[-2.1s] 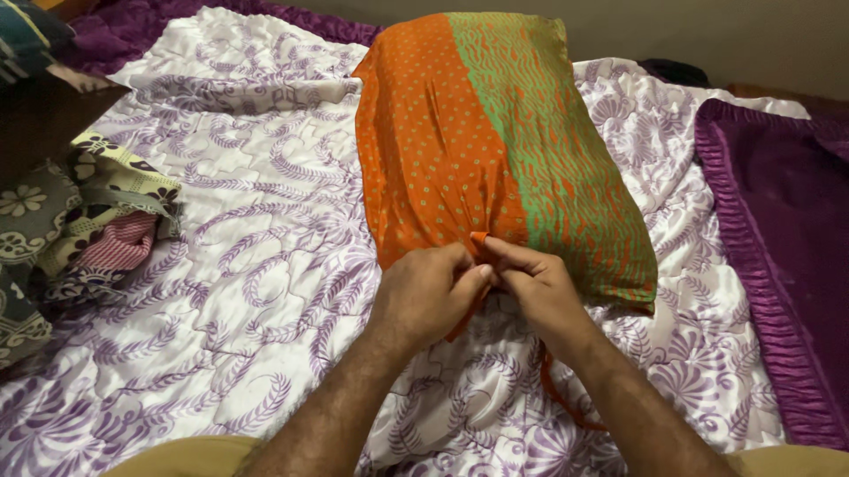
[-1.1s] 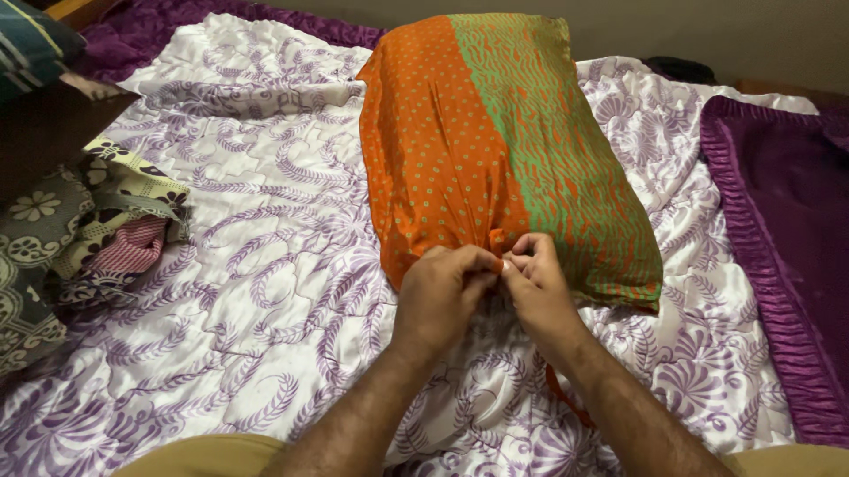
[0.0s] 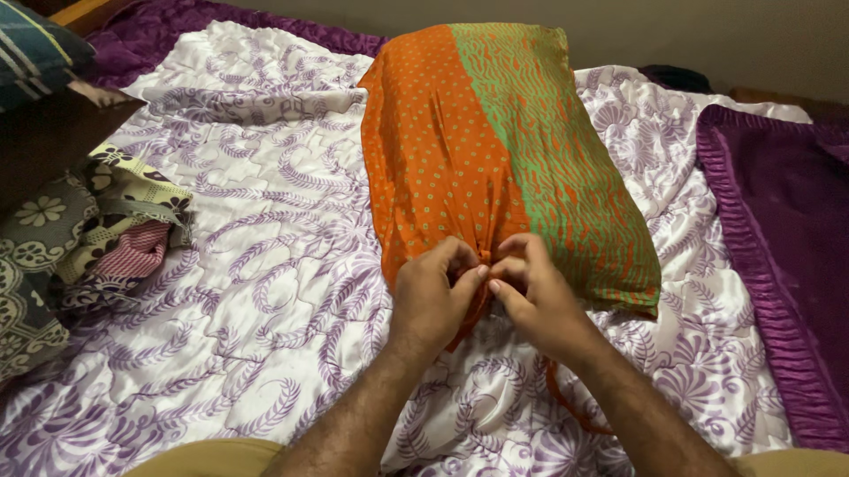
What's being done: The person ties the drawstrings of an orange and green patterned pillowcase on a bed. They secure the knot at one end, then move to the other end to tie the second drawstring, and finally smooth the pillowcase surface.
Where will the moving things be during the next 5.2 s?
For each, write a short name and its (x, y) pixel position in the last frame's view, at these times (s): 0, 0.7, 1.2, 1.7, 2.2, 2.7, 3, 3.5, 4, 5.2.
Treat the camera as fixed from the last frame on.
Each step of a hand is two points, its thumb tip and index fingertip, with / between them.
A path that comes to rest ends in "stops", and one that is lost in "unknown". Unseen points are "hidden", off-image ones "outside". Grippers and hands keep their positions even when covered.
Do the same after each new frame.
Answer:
left hand: (483, 270)/(470, 265) (494, 283)/(492, 286) (469, 266)/(485, 280) (469, 272)/(479, 269) (459, 275)/(459, 266) (441, 267)/(433, 258) (440, 261)/(429, 251) (471, 274)/(446, 265) (469, 283)/(449, 280) (427, 257)/(401, 278)
right hand: (494, 284)/(500, 253) (503, 277)/(505, 256) (489, 288)/(487, 268) (495, 297)/(498, 290) (486, 306)/(492, 290) (515, 308)/(523, 298) (516, 304)/(524, 296) (501, 301)/(514, 295) (497, 312)/(510, 289) (490, 331)/(498, 319)

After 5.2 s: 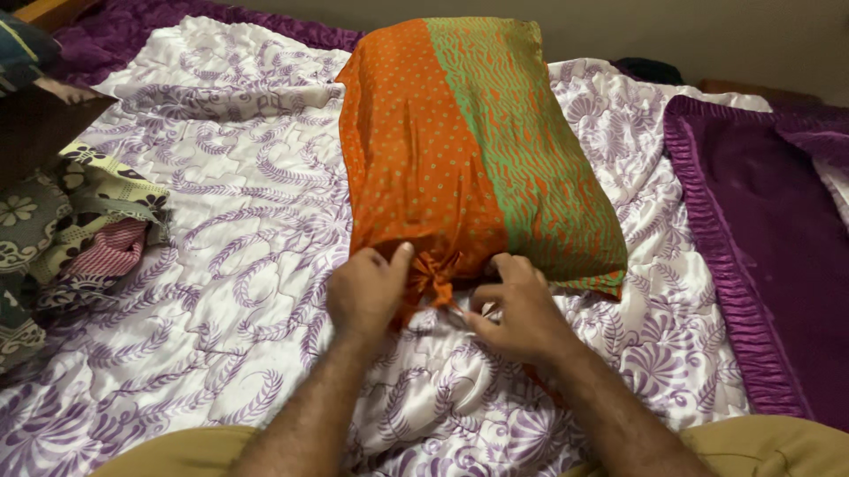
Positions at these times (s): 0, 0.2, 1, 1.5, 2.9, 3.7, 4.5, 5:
left hand: (407, 248)/(382, 270) (394, 240)/(349, 253) (436, 238)/(427, 226) (508, 361)/(514, 334) (566, 374)/(535, 357) (523, 333)/(540, 316) (485, 357)/(485, 334) (531, 339)/(520, 359)
right hand: (470, 319)/(478, 307) (506, 269)/(526, 247) (554, 295)/(551, 279) (553, 262)/(551, 261) (566, 258)/(558, 246) (505, 342)/(484, 289) (522, 318)/(520, 330) (510, 337)/(492, 327)

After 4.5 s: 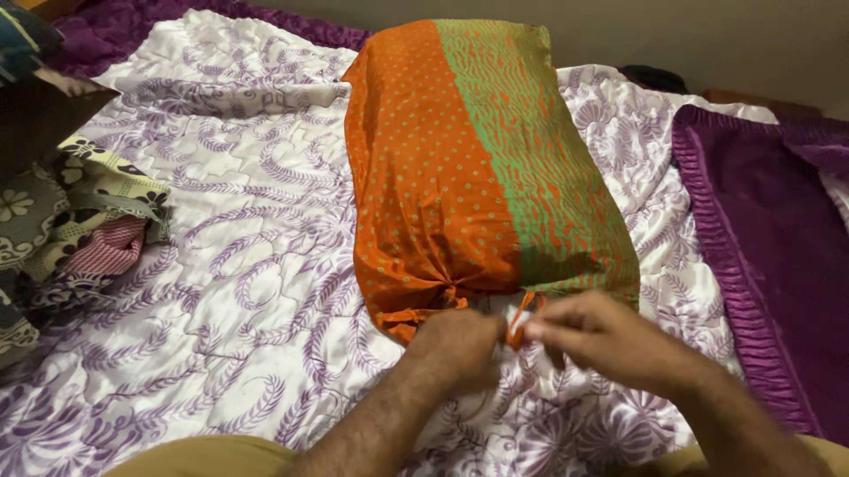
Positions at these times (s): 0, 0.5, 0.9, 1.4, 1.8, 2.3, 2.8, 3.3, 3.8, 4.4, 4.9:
pillow in orange and green patterned pillowcase: (480, 164) (480, 164) (482, 162) (480, 161) (480, 163) (480, 165) (480, 164) (464, 169) (478, 157) stops
left hand: (494, 369)/(494, 345) (543, 353)/(529, 372) (509, 305)/(497, 320) (510, 308)/(482, 303) (506, 296)/(500, 297) (522, 310)/(511, 306) (519, 320)/(509, 317) (515, 336)/(507, 301) (522, 307)/(517, 305) (529, 290)/(519, 288) (516, 289)/(503, 295)
right hand: (534, 331)/(531, 343) (521, 350)/(502, 339) (549, 322)/(536, 310) (520, 321)/(505, 289) (517, 316)/(512, 275) (546, 310)/(542, 305) (628, 262)/(634, 254) (545, 308)/(533, 283) (541, 313)/(543, 297) (544, 291)/(547, 277) (548, 292)/(557, 275)

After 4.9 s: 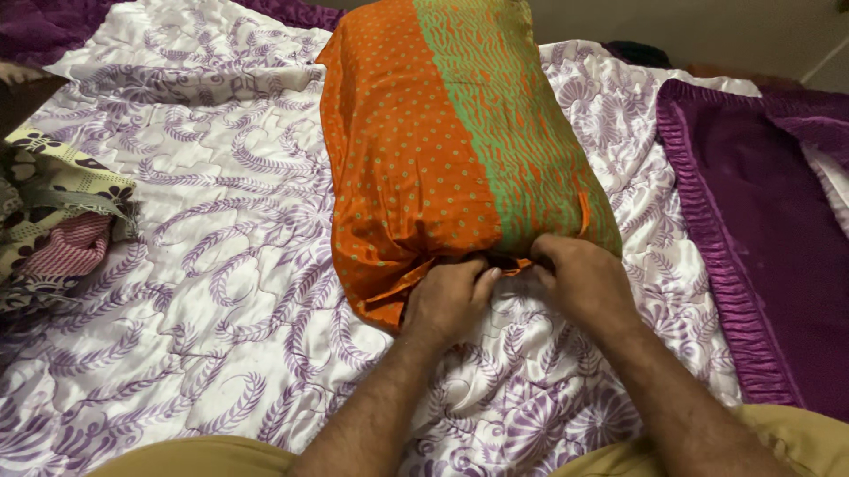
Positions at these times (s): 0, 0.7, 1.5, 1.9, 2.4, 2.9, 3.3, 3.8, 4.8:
left hand: (496, 274)/(484, 281) (478, 284)/(466, 282) (486, 286)/(476, 273) (512, 302)/(505, 294) (530, 246)/(538, 252) (527, 258)/(519, 229) (503, 230)/(486, 239) (540, 318)/(528, 307) (528, 293)/(539, 263)
right hand: (529, 275)/(538, 259) (549, 256)/(557, 254) (530, 236)/(526, 251) (520, 256)/(517, 264) (544, 237)/(527, 222) (530, 246)/(535, 234) (541, 237)/(553, 230) (528, 260)/(533, 249) (535, 253)/(540, 238)

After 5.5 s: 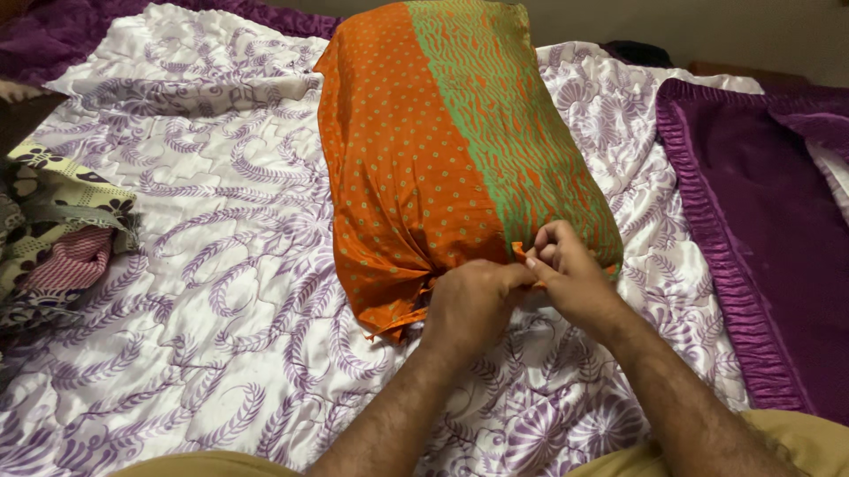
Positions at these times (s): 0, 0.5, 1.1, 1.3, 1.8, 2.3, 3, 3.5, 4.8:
left hand: (529, 290)/(531, 281) (514, 291)/(508, 275) (521, 292)/(516, 286) (524, 277)/(532, 286) (496, 265)/(512, 276) (513, 287)/(512, 281) (490, 289)/(472, 286) (379, 292)/(363, 288) (331, 265)/(323, 233)
right hand: (529, 261)/(535, 248) (524, 285)/(517, 261) (530, 280)/(527, 242) (530, 293)/(520, 263) (518, 279)/(513, 272) (552, 288)/(559, 276) (602, 250)/(609, 237) (582, 263)/(584, 246) (588, 246)/(610, 214)

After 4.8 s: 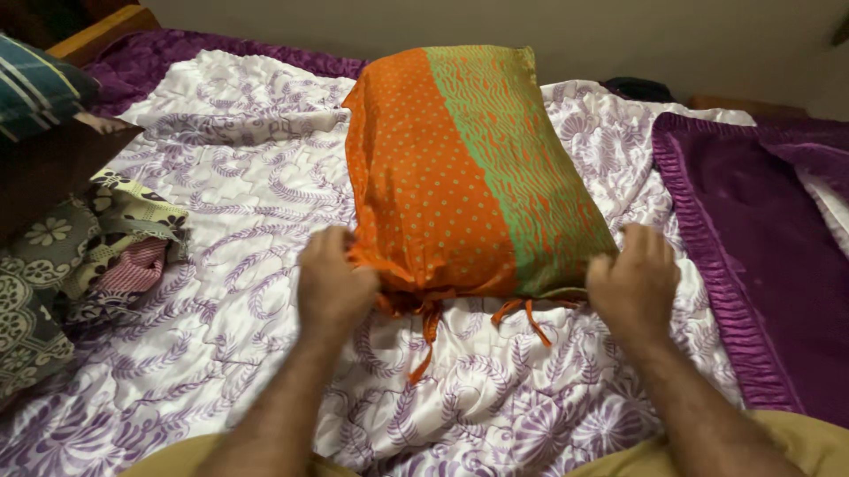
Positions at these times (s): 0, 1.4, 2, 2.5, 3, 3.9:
pillow in orange and green patterned pillowcase: (471, 178) (473, 176) (467, 201) (469, 200) (468, 194) (485, 215)
left hand: (357, 271)/(351, 242) (399, 232)/(368, 215) (414, 203)/(392, 176) (406, 196)/(395, 180) (357, 229)/(329, 226) (391, 254)/(370, 221)
right hand: (595, 258)/(616, 229) (583, 230)/(606, 233) (519, 294)/(537, 279) (480, 284)/(497, 221) (526, 262)/(577, 238) (456, 328)/(460, 295)

